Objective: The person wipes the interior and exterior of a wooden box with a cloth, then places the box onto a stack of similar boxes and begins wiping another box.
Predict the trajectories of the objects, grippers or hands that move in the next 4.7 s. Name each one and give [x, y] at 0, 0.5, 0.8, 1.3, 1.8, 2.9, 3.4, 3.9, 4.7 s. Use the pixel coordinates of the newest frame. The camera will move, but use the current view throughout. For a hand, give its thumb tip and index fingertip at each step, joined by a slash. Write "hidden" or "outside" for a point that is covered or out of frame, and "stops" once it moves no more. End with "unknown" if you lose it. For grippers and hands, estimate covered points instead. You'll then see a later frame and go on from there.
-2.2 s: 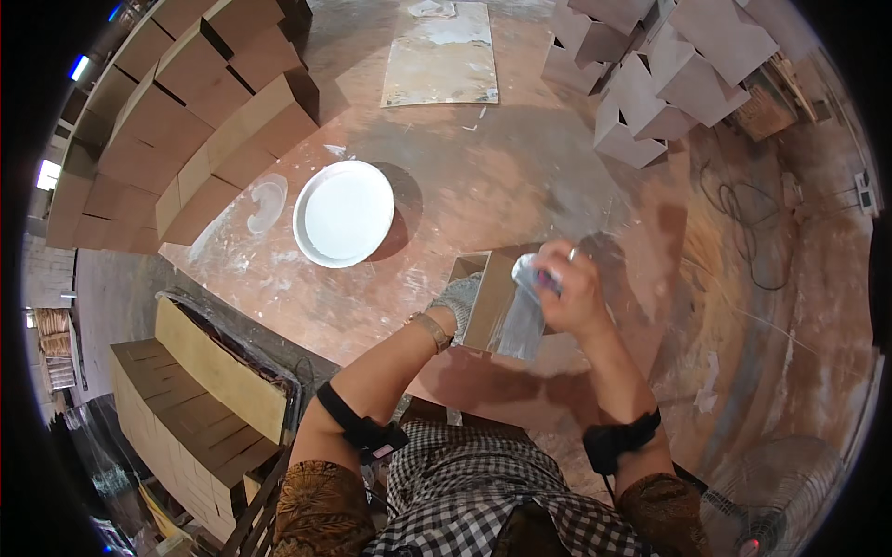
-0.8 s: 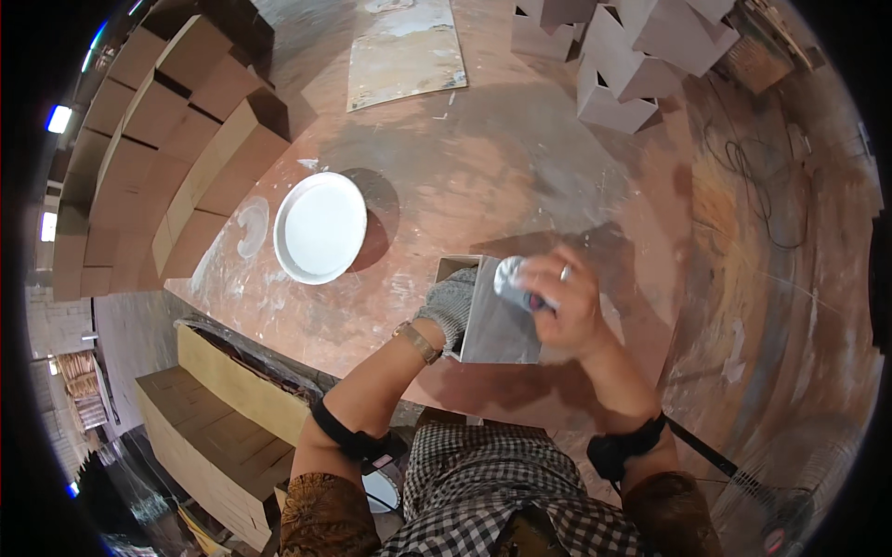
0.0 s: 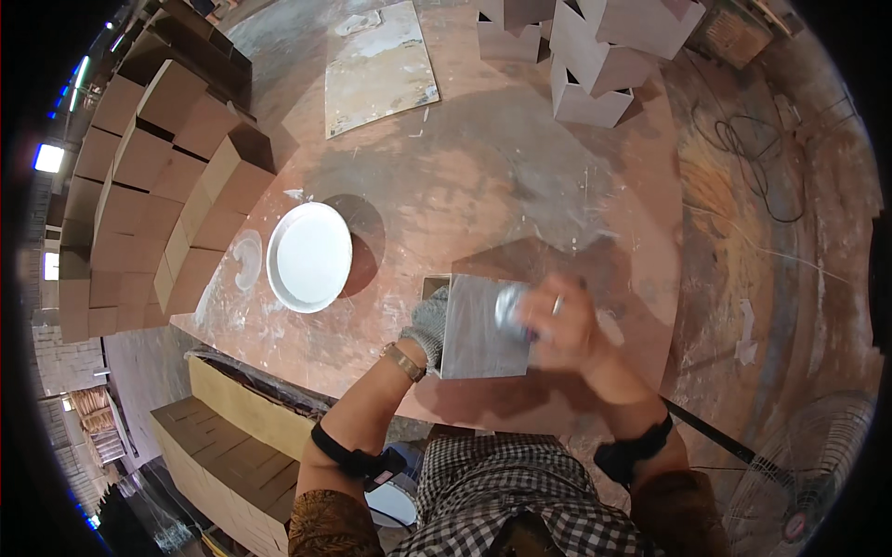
open wooden box: [479, 327] [487, 326] [492, 325] [492, 341] [489, 314] [481, 315] [480, 321] [477, 307] [455, 335]
blue-grey wiping cloth: [513, 311] [513, 278] [478, 273] [449, 293] [541, 314] [503, 397] [487, 291] [552, 442] [514, 366]
right hand: [535, 332]/[526, 324] [541, 300]/[521, 286] [504, 305]/[484, 291] [489, 313]/[462, 295] [542, 324]/[545, 309] [516, 396]/[511, 388] [490, 286]/[492, 268] [557, 442]/[555, 419] [518, 360]/[510, 339]

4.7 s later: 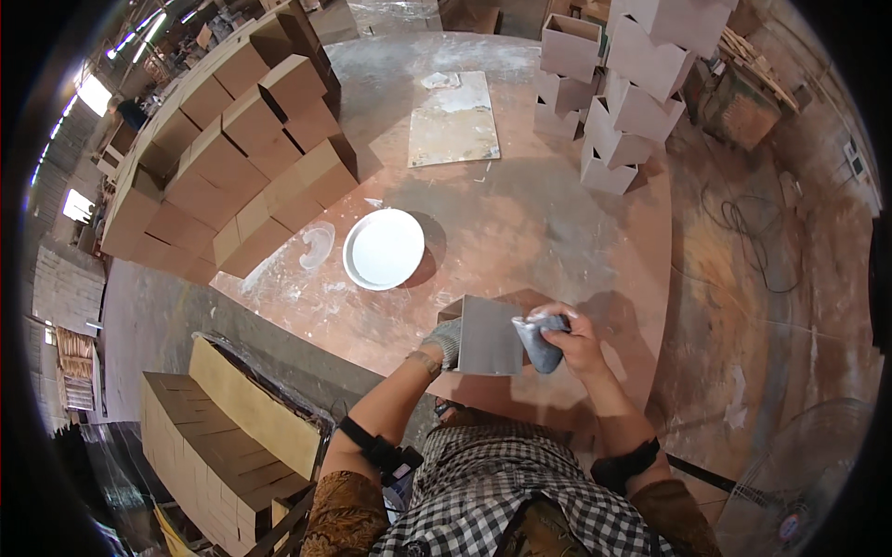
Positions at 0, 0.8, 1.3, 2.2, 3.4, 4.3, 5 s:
open wooden box: [485, 336] [486, 354] [489, 342] [470, 341] [475, 311] [476, 353] [496, 329]
blue-grey wiping cloth: [539, 338] [502, 326] [472, 371] [577, 397] [508, 356] [606, 389] [522, 346]
left hand: [481, 329]/[481, 332] [490, 350]/[484, 341] [494, 343]/[490, 332] [473, 346]/[475, 333] [490, 354]/[496, 328] [476, 356]/[481, 340] [499, 334]/[495, 319]
right hand: [542, 334]/[538, 317] [510, 344]/[506, 333] [493, 374]/[485, 362] [599, 388]/[606, 373] [508, 353]/[511, 335] [630, 367]/[622, 359] [524, 328]/[527, 317]

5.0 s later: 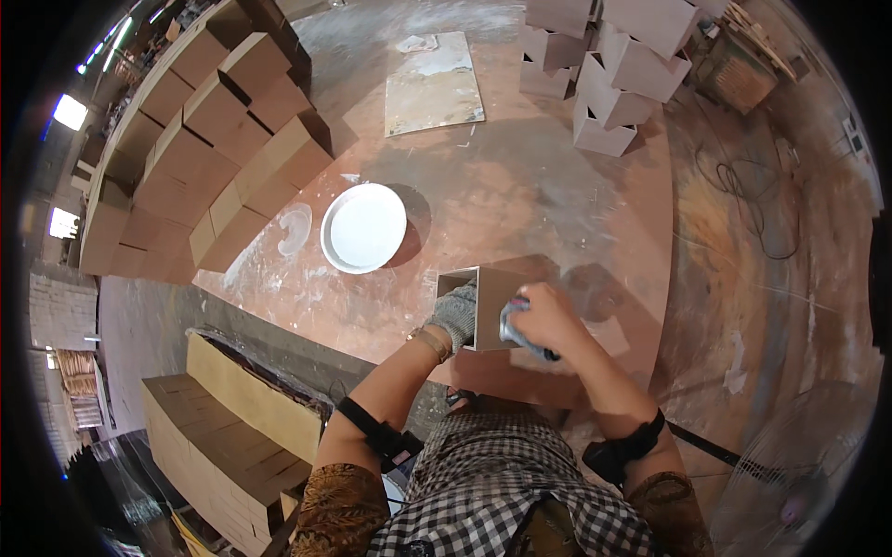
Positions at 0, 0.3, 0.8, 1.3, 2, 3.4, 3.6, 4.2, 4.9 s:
blue-grey wiping cloth: [517, 326] [526, 340] [531, 281] [502, 341] [492, 341] [519, 266] [515, 303] [524, 297] [520, 324]
right hand: [518, 307]/[520, 294] [520, 316]/[525, 311] [525, 284]/[531, 279] [504, 325]/[506, 318] [496, 317]/[500, 310] [517, 265]/[522, 258] [514, 306]/[517, 294] [530, 303]/[529, 291] [535, 331]/[530, 322]

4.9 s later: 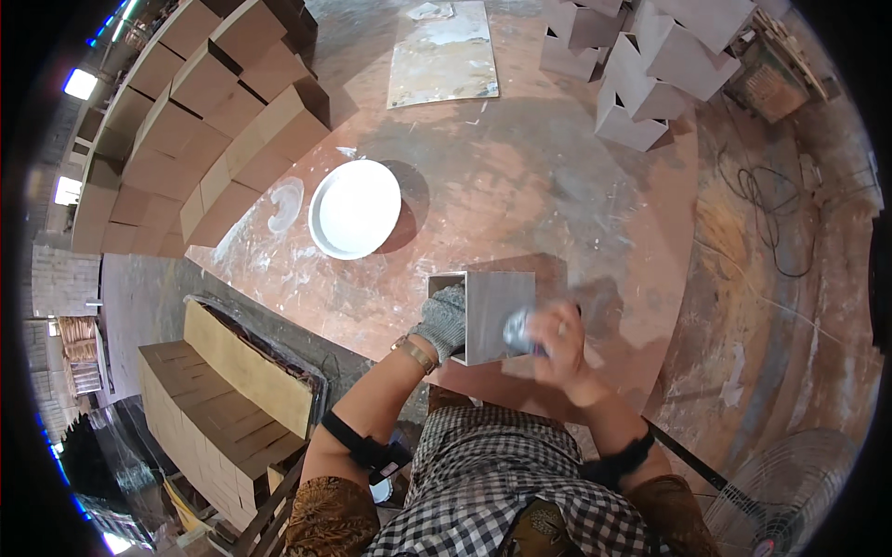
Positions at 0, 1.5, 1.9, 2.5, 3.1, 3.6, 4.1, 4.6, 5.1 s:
open wooden box: [485, 316] [496, 312] [503, 318] [478, 309] [405, 319] [397, 294] [407, 290] [446, 343] [462, 309]
blue-grey wiping cloth: [521, 331] [490, 388] [504, 260] [602, 378] [563, 341] [445, 329] [632, 309] [574, 336] [548, 370]
left hand: [489, 312]/[481, 301] [494, 313]/[486, 301] [509, 303]/[501, 290] [479, 316]/[475, 299] [427, 318]/[434, 285] [436, 325]/[432, 275] [417, 315]/[407, 268] [453, 333]/[467, 313] [462, 316]/[459, 298]
right hand: [537, 340]/[532, 330] [508, 397]/[496, 389] [510, 267]/[515, 255] [607, 372]/[615, 355] [577, 320]/[583, 304] [440, 328]/[450, 307] [680, 286]/[645, 266] [599, 318]/[584, 309] [548, 344]/[531, 337]

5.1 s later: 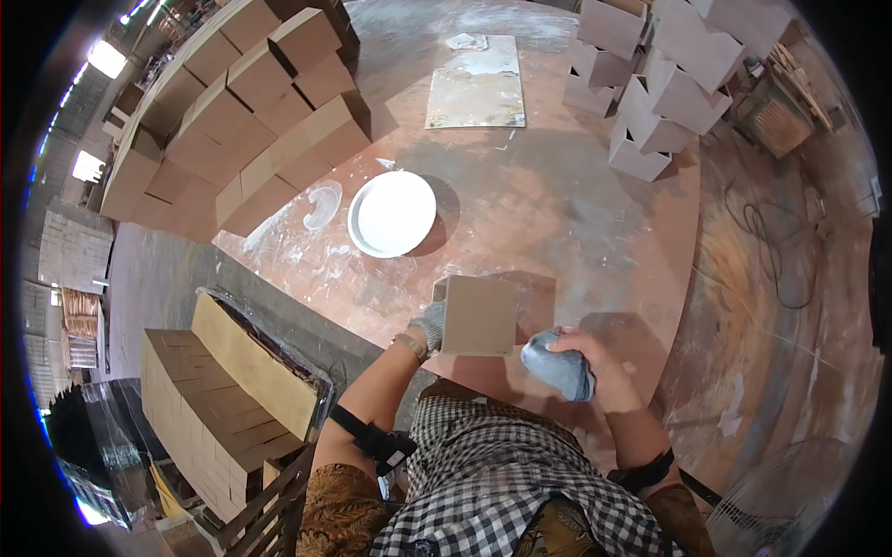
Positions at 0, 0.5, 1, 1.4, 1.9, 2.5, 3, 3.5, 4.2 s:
open wooden box: [478, 315] [486, 316] [488, 321] [487, 321] [491, 320] [493, 314] [496, 320] [488, 321] [488, 326]
blue-grey wiping cloth: [556, 365] [525, 296] [524, 353] [507, 360] [514, 283] [486, 346] [494, 274] [497, 294] [523, 350]
left hand: [478, 320]/[475, 305] [491, 322]/[487, 312] [489, 318]/[485, 309] [498, 324]/[494, 314] [502, 327]/[498, 309] [504, 327]/[501, 311] [510, 327]/[504, 303] [504, 323]/[503, 306] [487, 332]/[481, 320]
right hand: [557, 340]/[542, 336] [519, 288]/[528, 284] [530, 321]/[536, 315] [509, 328]/[517, 323] [508, 283]/[514, 279] [484, 323]/[491, 314] [492, 268]/[497, 260] [496, 295]/[497, 286] [527, 336]/[528, 327]

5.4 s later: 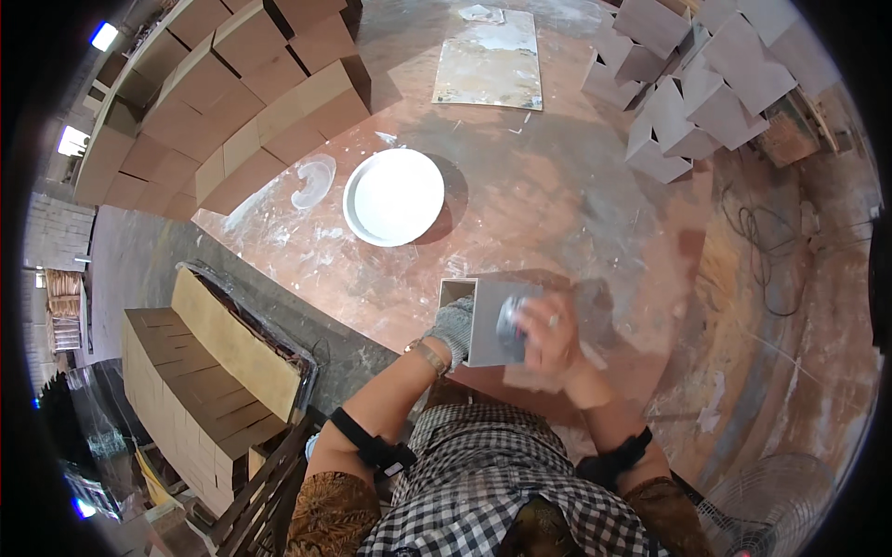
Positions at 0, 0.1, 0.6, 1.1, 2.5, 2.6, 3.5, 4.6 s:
open wooden box: [488, 322] [492, 321] [494, 327] [490, 329] [453, 298] [449, 295] [453, 253] [576, 171]
blue-grey wiping cloth: [514, 323] [528, 275] [497, 279] [503, 276] [574, 388] [573, 386] [571, 381] [653, 323]
left hand: [495, 331]/[490, 313] [502, 327]/[497, 311] [499, 331]/[498, 319] [501, 328]/[501, 314] [440, 299]/[470, 276] [438, 300]/[466, 274] [437, 281]/[456, 238] [592, 213]/[613, 173]
right hand: [531, 326]/[522, 314] [540, 295]/[535, 277] [508, 297]/[504, 278] [512, 298]/[506, 280] [585, 382]/[593, 366] [585, 381]/[592, 365] [586, 372]/[594, 358] [664, 310]/[670, 298]

